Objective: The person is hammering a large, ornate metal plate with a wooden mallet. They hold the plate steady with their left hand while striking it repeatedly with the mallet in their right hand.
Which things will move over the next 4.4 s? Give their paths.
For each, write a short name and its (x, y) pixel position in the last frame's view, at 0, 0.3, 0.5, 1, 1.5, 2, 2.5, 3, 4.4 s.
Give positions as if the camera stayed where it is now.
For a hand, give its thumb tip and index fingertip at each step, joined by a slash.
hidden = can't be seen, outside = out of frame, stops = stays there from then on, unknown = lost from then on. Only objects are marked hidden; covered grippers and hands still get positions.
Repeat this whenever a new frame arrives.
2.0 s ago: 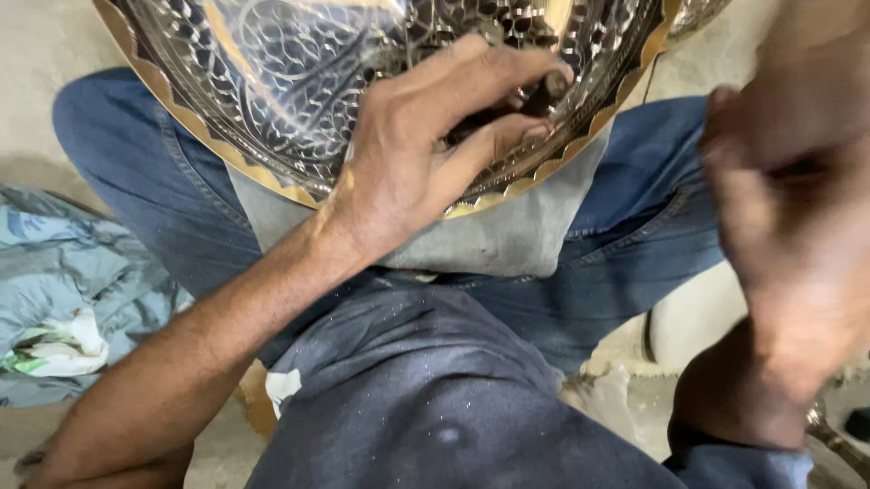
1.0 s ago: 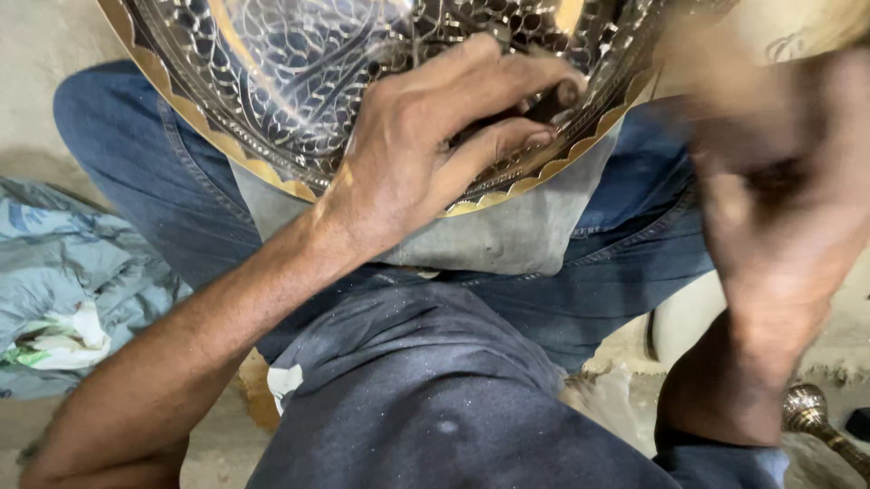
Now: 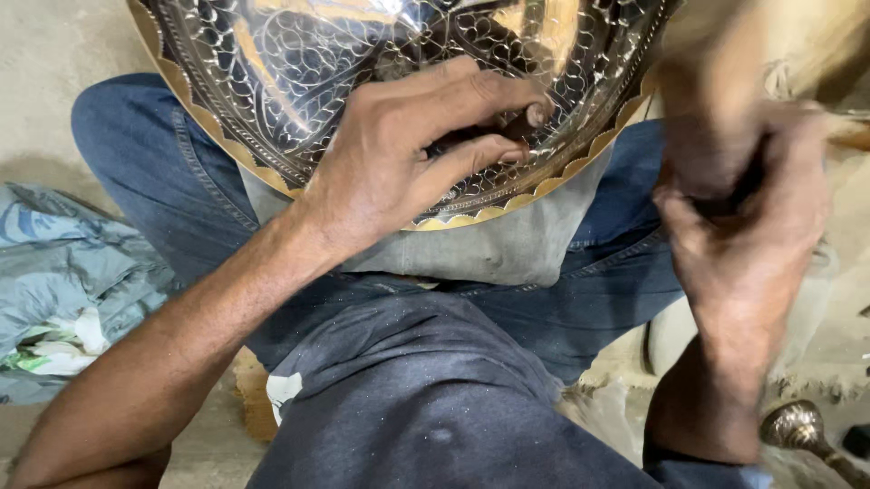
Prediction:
wooden block mallet: (714, 95) (630, 112) (644, 122) (784, 116) (775, 108) (789, 115) (780, 106) (734, 118) (818, 135)
small metal chisel punch: (526, 124) (530, 124) (530, 117) (530, 110) (531, 101) (539, 102) (544, 103) (553, 106) (575, 104)
left hand: (511, 155)/(528, 97) (513, 156)/(527, 99) (517, 153)/(531, 95) (510, 145)/(523, 95) (514, 134)/(525, 78) (519, 138)/(536, 77) (525, 138)/(549, 80) (517, 137)/(549, 76) (552, 142)/(576, 77)
right hand: (659, 174)/(740, 116) (660, 180)/(697, 88) (656, 156)/(687, 109) (685, 152)/(744, 123) (701, 182)/(732, 134) (684, 152)/(725, 116) (681, 146)/(717, 118) (683, 134)/(711, 125) (722, 148)/(761, 126)

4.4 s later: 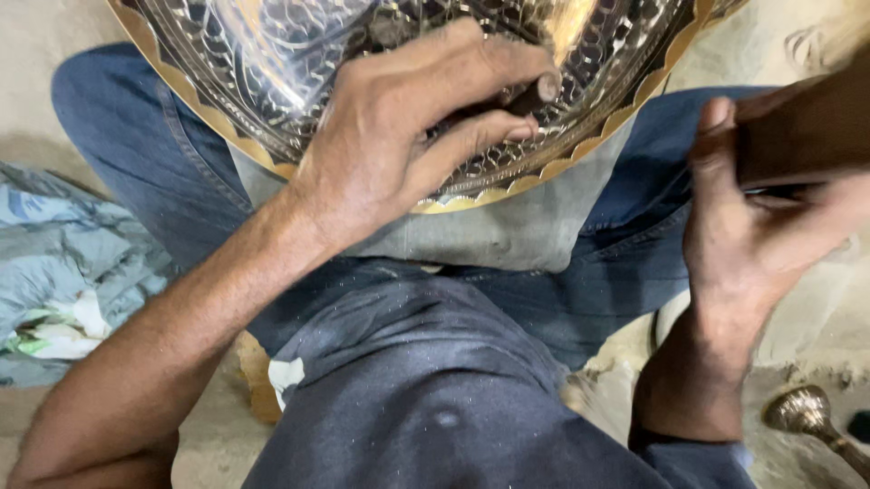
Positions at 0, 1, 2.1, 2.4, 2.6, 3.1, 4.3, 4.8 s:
wooden block mallet: (809, 132) (677, 109) (775, 68) (666, 78) (696, 59) (836, 54) (658, 69) (651, 85)
small metal chisel punch: (536, 95) (560, 81) (553, 72) (553, 74) (557, 71) (547, 63) (531, 61) (527, 64)
left hand: (514, 136)/(534, 65) (520, 118)/(550, 52) (534, 120)/(557, 67) (527, 110)/(544, 49) (525, 105)/(551, 40) (532, 105)/(539, 35) (514, 92)/(530, 24) (510, 101)/(531, 29)
right hand: (707, 143)/(749, 120) (706, 159)/(733, 122) (720, 149)/(768, 117) (727, 142)/(743, 99) (745, 147)/(783, 101) (735, 137)/(810, 55) (711, 93)/(754, 50) (725, 122)/(777, 86)

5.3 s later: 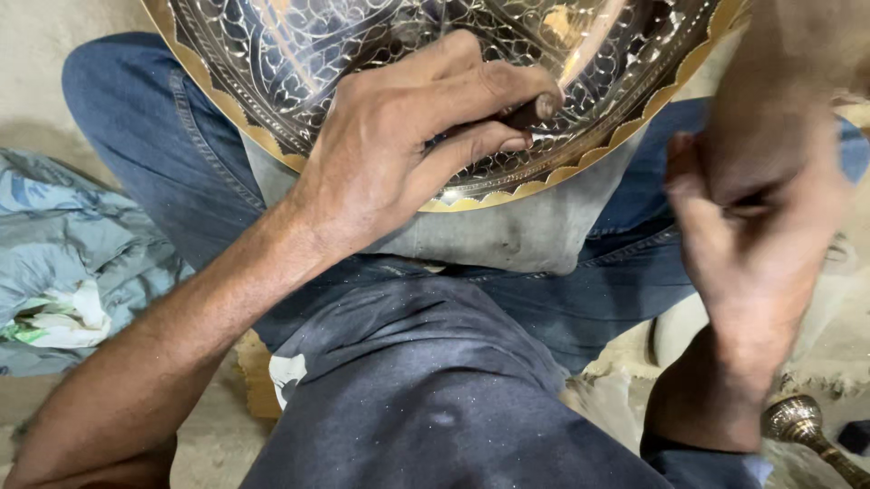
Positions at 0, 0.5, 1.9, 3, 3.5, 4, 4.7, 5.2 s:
wooden block mallet: (768, 102) (787, 56) (666, 118) (765, 121) (628, 162) (622, 168) (615, 169) (686, 173)
small metal chisel punch: (533, 113) (566, 71) (539, 127) (529, 135) (520, 143) (517, 148) (507, 155) (510, 151)
left hand: (509, 145)/(538, 80) (572, 125)/(587, 54) (531, 167)/(535, 105) (517, 178)/(526, 110) (515, 182)/(525, 117) (507, 183)/(519, 123) (499, 192)/(514, 133) (493, 187)/(506, 124)
right hand: (696, 171)/(715, 165) (656, 133)/(682, 121) (712, 161)/(739, 143) (672, 210)/(718, 190) (660, 213)/(701, 187) (670, 238)/(701, 212) (653, 237)/(691, 200) (640, 224)/(686, 177)

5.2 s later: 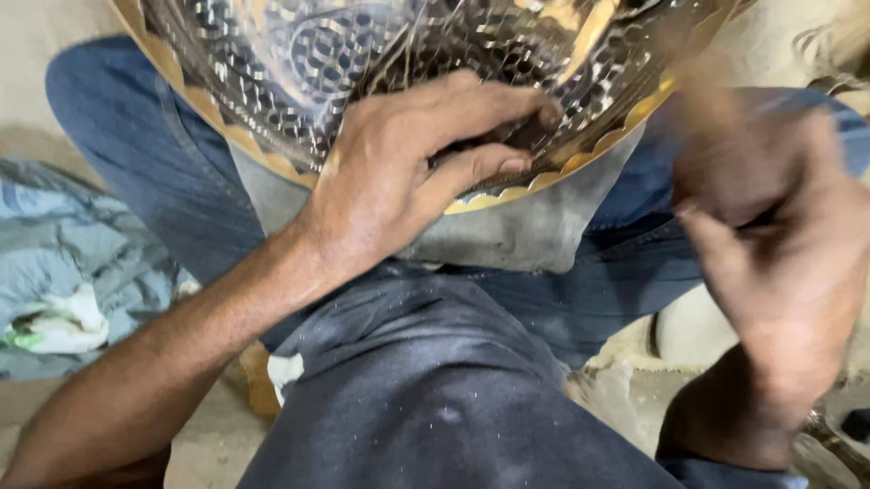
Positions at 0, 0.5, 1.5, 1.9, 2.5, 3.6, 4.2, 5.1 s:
wooden block mallet: (720, 143) (648, 121) (640, 146) (697, 158) (708, 165) (699, 184) (608, 179) (758, 197)
small metal chisel punch: (536, 126) (506, 121) (509, 130) (515, 126) (516, 133) (517, 145) (511, 152) (524, 158)
left hand: (518, 166)/(531, 97) (491, 164)/(505, 100) (499, 168)/(505, 108) (501, 169)/(512, 110) (506, 172)/(515, 115) (504, 184)/(512, 126) (502, 185)/(519, 126) (506, 195)/(524, 140)
right hand: (670, 199)/(721, 146) (657, 181)/(702, 162) (665, 202)/(714, 173) (657, 187)/(699, 173) (654, 203)/(708, 161) (639, 219)/(690, 193) (647, 227)/(685, 212) (652, 229)/(690, 234)

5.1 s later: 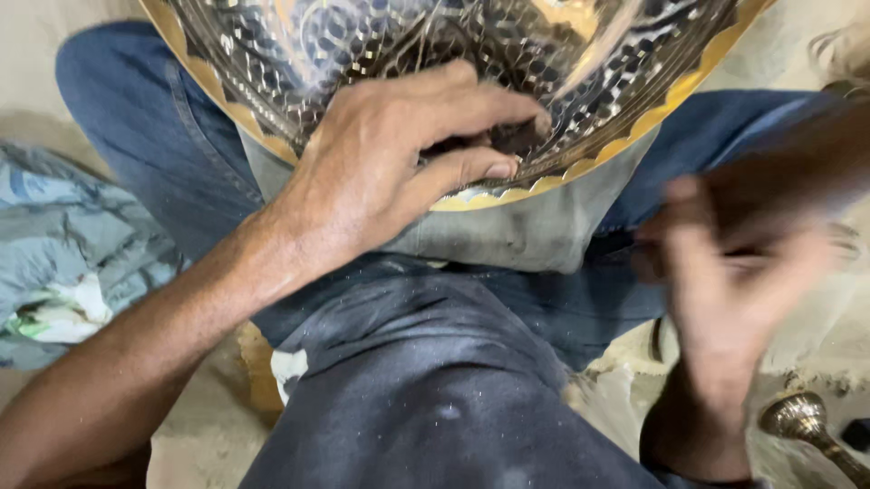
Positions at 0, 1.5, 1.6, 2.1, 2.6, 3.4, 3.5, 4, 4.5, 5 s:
wooden block mallet: (775, 183) (698, 137) (686, 134) (796, 153) (781, 148) (809, 179) (807, 184) (788, 124) (663, 132) (608, 136)
small metal chisel punch: (525, 136) (516, 127) (514, 128) (517, 119) (519, 118) (518, 116) (519, 115) (521, 114) (515, 101) (508, 98)
left hand: (505, 175)/(526, 116) (496, 165)/(515, 106) (498, 165)/(516, 106) (499, 155)/(515, 95) (502, 155)/(520, 93) (500, 151)/(520, 90) (501, 153)/(519, 92) (503, 154)/(520, 88) (495, 139)/(518, 78) (494, 133)/(514, 66)
right hand: (660, 219)/(700, 223) (652, 206)/(702, 202) (653, 199)/(701, 193) (680, 168)/(723, 162) (655, 211)/(695, 212) (731, 164)/(766, 153) (734, 166)/(757, 157) (656, 207)/(702, 202) (653, 193)/(691, 163) (644, 184)/(687, 156)

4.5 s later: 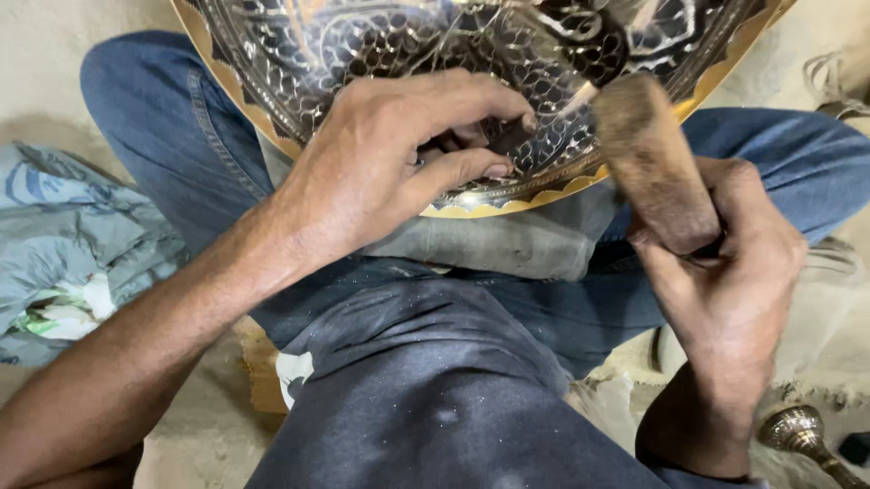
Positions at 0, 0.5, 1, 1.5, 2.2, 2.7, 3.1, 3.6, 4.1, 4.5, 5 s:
wooden block mallet: (657, 164) (605, 167) (611, 163) (600, 164) (772, 135) (721, 173) (660, 173) (594, 168) (597, 169) (744, 165) (592, 163)
small metal chisel punch: (514, 134) (507, 132) (509, 130) (506, 128) (510, 122) (512, 121) (511, 121) (505, 124) (502, 123) (504, 121) (495, 127)
left hand: (494, 169)/(517, 113) (493, 163)/(513, 102) (497, 163)/(512, 100) (502, 162)/(519, 99) (498, 155)/(513, 93) (500, 159)/(517, 95) (497, 156)/(515, 91) (494, 157)/(515, 91) (484, 154)/(503, 94) (483, 156)/(502, 94) (480, 154)/(506, 88)
right hand: (648, 222)/(684, 194) (639, 213)/(680, 188) (644, 217)/(678, 206) (627, 208)/(667, 193) (676, 205)/(735, 174) (634, 199)/(680, 167) (648, 198)/(726, 155) (640, 224)/(674, 209) (631, 228)/(664, 220) (637, 217)/(673, 193) (636, 204)/(662, 192)

